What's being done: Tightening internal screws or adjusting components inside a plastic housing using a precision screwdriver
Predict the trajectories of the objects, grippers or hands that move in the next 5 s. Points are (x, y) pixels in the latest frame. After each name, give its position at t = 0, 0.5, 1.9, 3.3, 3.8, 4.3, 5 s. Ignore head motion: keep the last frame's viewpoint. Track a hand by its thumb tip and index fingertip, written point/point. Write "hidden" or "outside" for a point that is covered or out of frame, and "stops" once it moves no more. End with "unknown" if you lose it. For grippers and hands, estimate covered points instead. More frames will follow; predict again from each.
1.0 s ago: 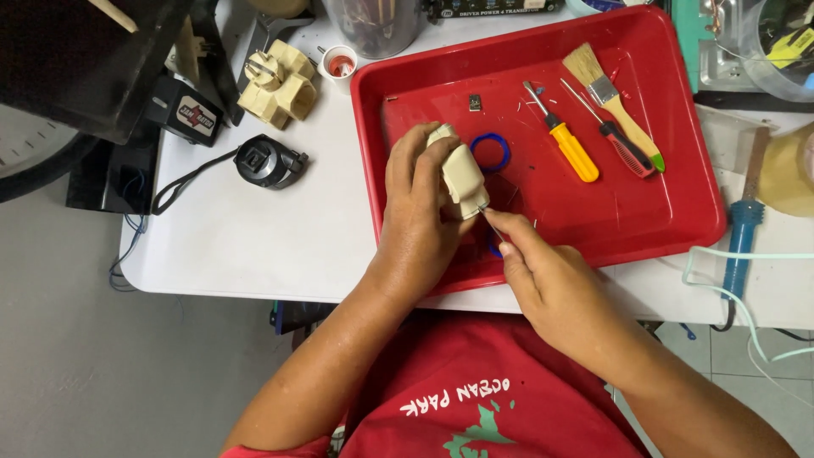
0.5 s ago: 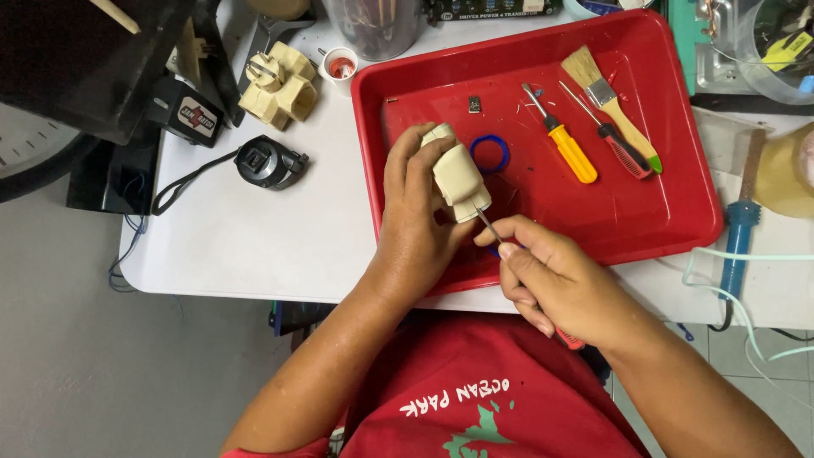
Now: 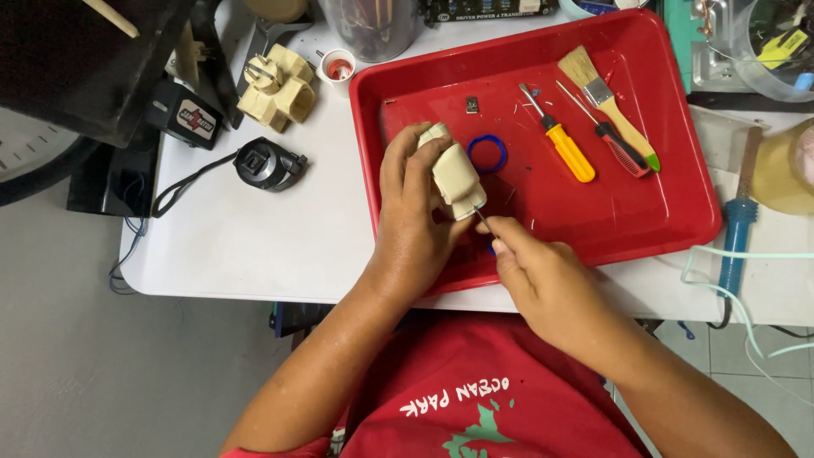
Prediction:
red-handled screwdriver: (493, 234) (494, 231) (495, 225) (494, 213) (504, 232) (493, 232) (494, 228)
left hand: (485, 206)/(451, 142) (492, 210)/(454, 149) (464, 194)/(462, 150) (462, 214)/(463, 154) (482, 202)/(451, 140) (478, 203)/(447, 138) (481, 202)/(441, 134)
right hand: (503, 254)/(486, 231) (495, 242)/(481, 251) (506, 227)/(485, 248) (502, 221)/(489, 230) (512, 247)/(496, 242) (505, 256)/(493, 233) (499, 238)/(477, 243)

